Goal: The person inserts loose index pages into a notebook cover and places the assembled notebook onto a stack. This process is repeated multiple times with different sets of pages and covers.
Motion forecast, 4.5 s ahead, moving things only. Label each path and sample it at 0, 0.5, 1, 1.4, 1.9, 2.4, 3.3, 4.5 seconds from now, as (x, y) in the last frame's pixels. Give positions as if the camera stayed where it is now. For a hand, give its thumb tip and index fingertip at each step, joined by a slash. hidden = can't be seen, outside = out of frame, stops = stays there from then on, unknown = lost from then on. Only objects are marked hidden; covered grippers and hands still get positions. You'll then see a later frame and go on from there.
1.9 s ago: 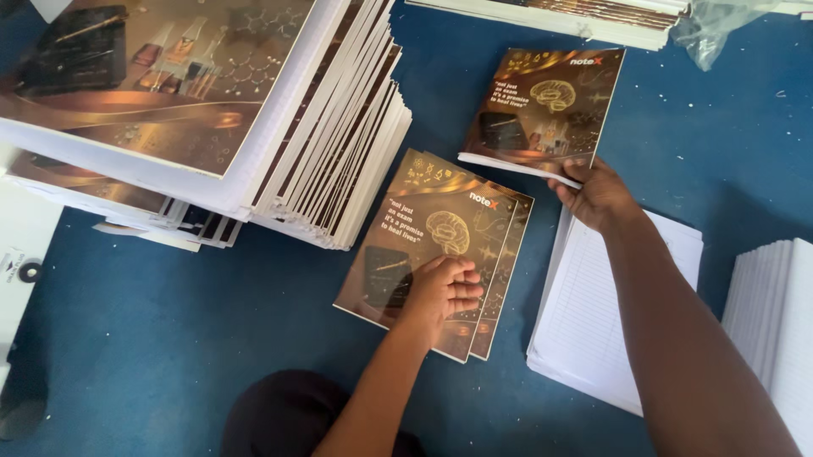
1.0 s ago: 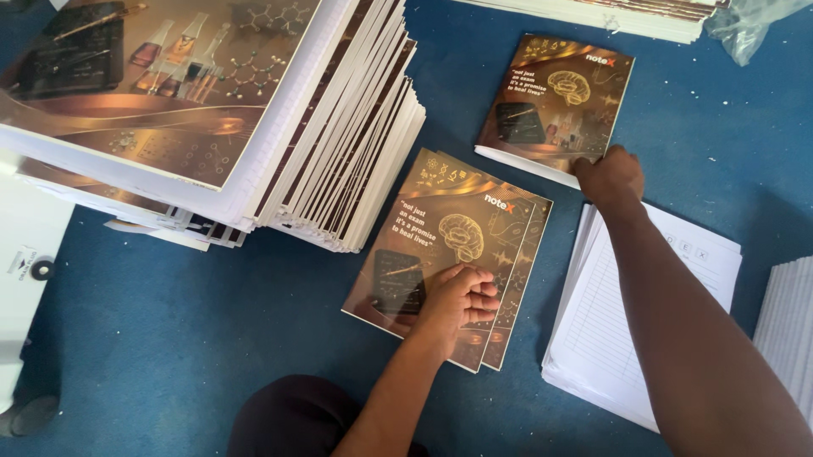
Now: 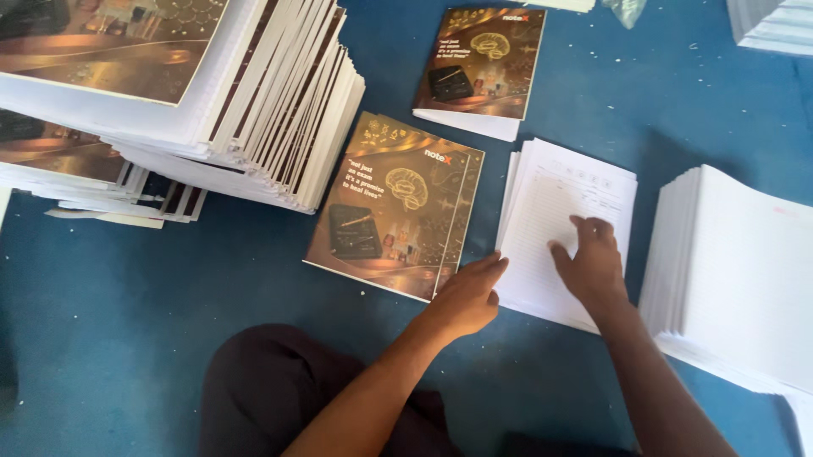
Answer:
folded white index sheet: (565, 234) (565, 234) (565, 234) (565, 234) (568, 234) (563, 230) (526, 227) (514, 235)
left hand: (489, 295)/(502, 259) (485, 312)/(496, 277) (485, 318)/(494, 292) (484, 320)/(498, 295) (491, 321)/(504, 296) (494, 280)/(490, 277) (470, 253)/(474, 250) (413, 250)/(398, 238)
right hand: (554, 246)/(575, 217) (560, 297)/(606, 288) (557, 300)/(615, 291) (563, 302)/(619, 301) (563, 298)/(619, 297) (573, 290)/(602, 260) (495, 292)/(508, 291) (549, 296)/(549, 280)

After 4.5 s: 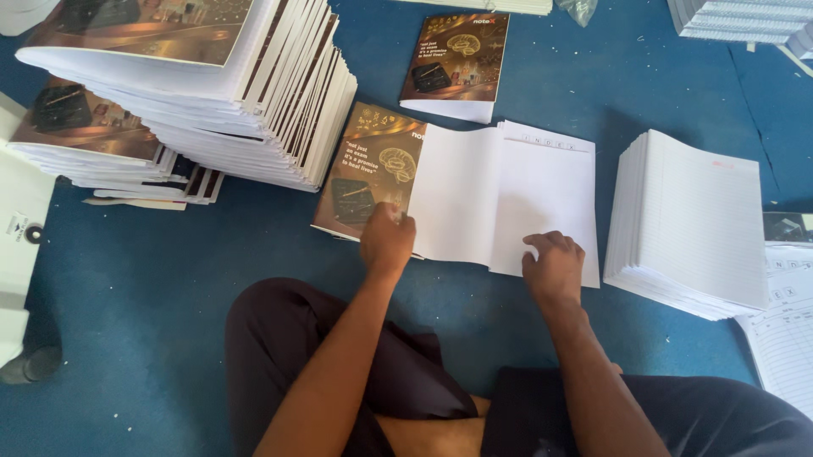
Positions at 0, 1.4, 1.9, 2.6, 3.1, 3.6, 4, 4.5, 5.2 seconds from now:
bundle of white ruled pages: (701, 216) (701, 216) (705, 218) (661, 224) (650, 225) (647, 228) (647, 215) (620, 172) (570, 189)
left hand: (407, 216)/(394, 208) (429, 226)/(442, 218) (433, 227)/(446, 222) (568, 225)/(587, 255) (591, 255)/(590, 255) (574, 256)/(574, 256) (571, 256)/(570, 261) (455, 261)/(461, 264) (428, 240)/(391, 208)
right hand: (529, 255)/(529, 242) (623, 245)/(652, 227) (635, 242)/(652, 233) (592, 248)/(610, 234) (644, 247)/(675, 260) (671, 246)/(691, 258) (676, 232)/(681, 225) (643, 201)/(642, 189) (595, 212)/(598, 204)

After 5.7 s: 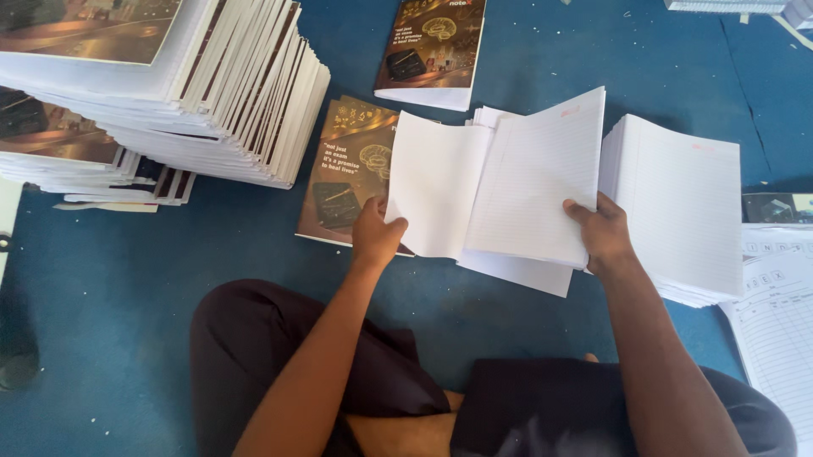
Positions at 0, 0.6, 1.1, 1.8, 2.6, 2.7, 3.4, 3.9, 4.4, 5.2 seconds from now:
folded white index sheet: (464, 190) (523, 193) (521, 188) (497, 190) (493, 189) (494, 189) (489, 189) (488, 192) (472, 190) (497, 189)
bundle of white ruled pages: (537, 182) (582, 175) hidden hidden hidden hidden hidden hidden hidden hidden
left hand: (403, 220)/(388, 199) (467, 231)/(471, 207) (450, 205)/(440, 188) (433, 195)/(441, 177) (428, 189)/(433, 171) (428, 188)/(435, 171) (436, 193)/(444, 193) (443, 197)/(450, 195) (449, 178)/(462, 180) (446, 185)/(453, 188)
right hand: (567, 202)/(573, 194) (565, 207)/(571, 198) (553, 192)/(554, 196) (532, 205)/(526, 201) (529, 213)/(526, 203) (531, 213)/(527, 205) (524, 212)/(520, 206) (519, 218)/(520, 204) (557, 186)/(501, 218) (524, 209)/(526, 191)

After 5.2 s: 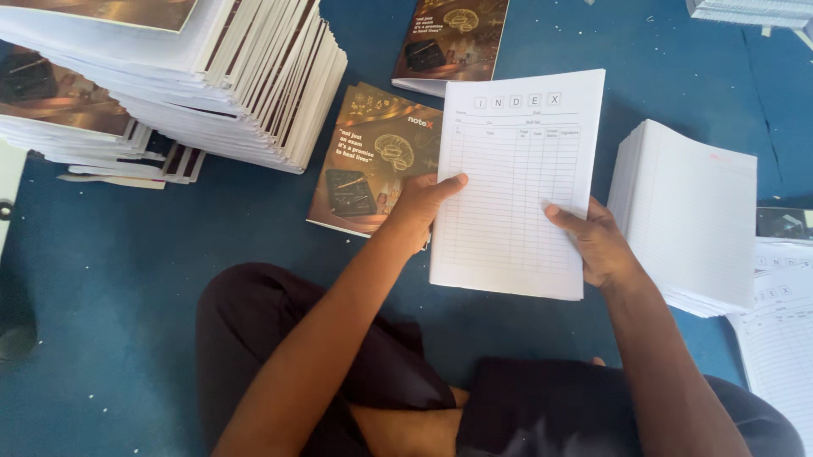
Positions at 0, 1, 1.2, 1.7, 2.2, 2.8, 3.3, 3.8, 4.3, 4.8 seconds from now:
folded white index sheet: (516, 187) (529, 189) (531, 190) (528, 193) (514, 194) (509, 204) (516, 213) (529, 195) (540, 177) (547, 160)
brown noteX notebook cover: (379, 164) (379, 164) (379, 164) (382, 166) (386, 156) (419, 175) (430, 171) (439, 170) (450, 176) (450, 163)
left hand: (464, 179)/(469, 182) (381, 231)/(390, 215) (383, 236)/(393, 215) (388, 229)/(390, 220) (396, 193)/(386, 196) (444, 231)/(432, 224) (388, 188)/(360, 167) (391, 184)/(368, 153) (395, 185)/(376, 143) (386, 181)/(363, 134)
right hand: (544, 208)/(544, 190) (556, 211)/(563, 198) (557, 213)/(563, 198) (554, 214)/(560, 202) (539, 213)/(545, 202) (499, 221)/(503, 211) (504, 223)/(505, 207) (504, 215)/(501, 201) stops

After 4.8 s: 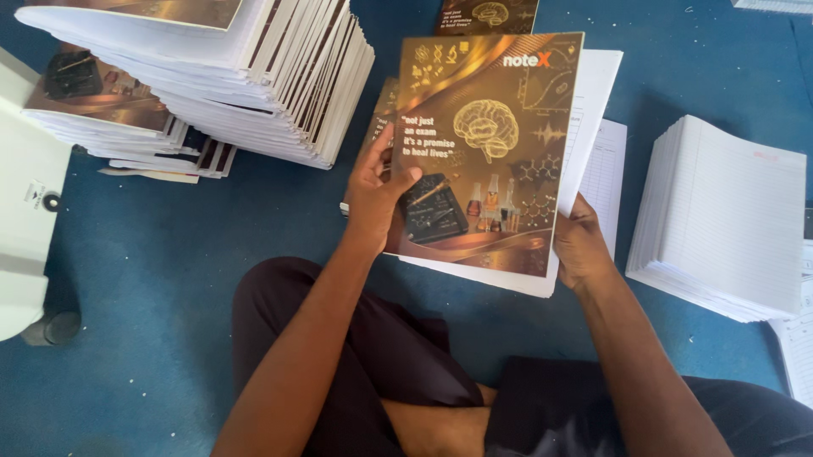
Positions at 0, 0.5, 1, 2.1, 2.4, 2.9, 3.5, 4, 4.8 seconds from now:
folded white index sheet: (579, 152) (585, 158) (466, 280) (479, 282) (482, 281) (481, 284) (470, 262) (464, 248) (486, 149)
brown noteX notebook cover: (483, 155) (493, 172) (501, 177) (504, 174) (502, 173) (501, 179) (486, 154) (472, 142) (512, 53)
left hand: (417, 173)/(394, 127) (433, 182)/(415, 134) (437, 186)/(420, 138) (444, 187)/(424, 139) (446, 187)/(423, 141) (447, 192)/(435, 154) (433, 176)/(434, 163) (424, 164)/(424, 152) (410, 142)/(422, 148)
right hand: (537, 207)/(535, 190) (541, 213)/(539, 193) (539, 214)/(537, 201) (539, 220)/(539, 206) (540, 222)/(537, 210) (535, 225)/(533, 212) (545, 210)/(546, 188) (511, 223)/(507, 210) (540, 130)/(535, 128)

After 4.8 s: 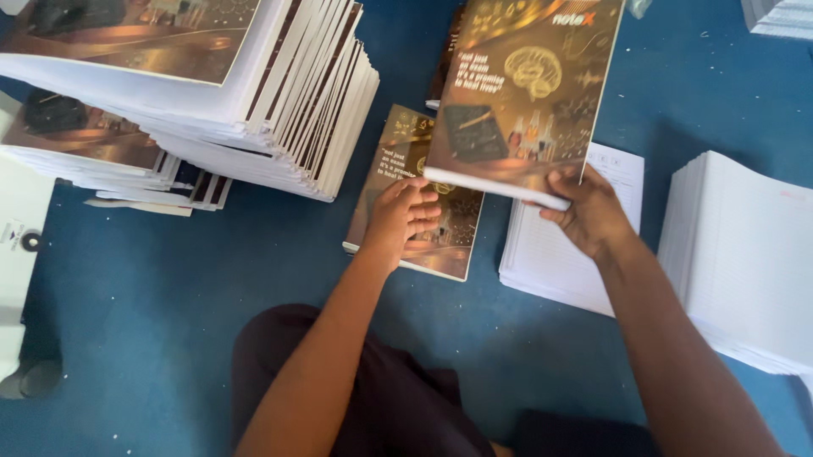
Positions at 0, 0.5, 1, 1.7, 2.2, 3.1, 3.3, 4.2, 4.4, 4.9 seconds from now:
folded white index sheet: (495, 189) (495, 112) (485, 105) hidden hidden hidden hidden hidden hidden hidden
brown noteX notebook cover: (525, 91) (516, 27) (497, 30) (497, 50) (494, 51) stops
left hand: (415, 182)/(427, 184) (426, 174)/(434, 174) (431, 173)/(439, 175) (433, 172)/(442, 175) (433, 172)/(442, 175) (428, 185)/(441, 178) (433, 184)/(445, 178) (493, 287)/(529, 259) (488, 295)/(525, 263) (496, 313)/(532, 276)
right hand: (554, 171)/(548, 168) (547, 91)/(540, 89) (526, 83)/(526, 85) (525, 97)/(527, 100) (520, 104)/(532, 108) (544, 98)/(570, 82) (558, 126)/(579, 113) (574, 277)/(610, 260) (572, 288)/(608, 284) (570, 279)/(631, 289)

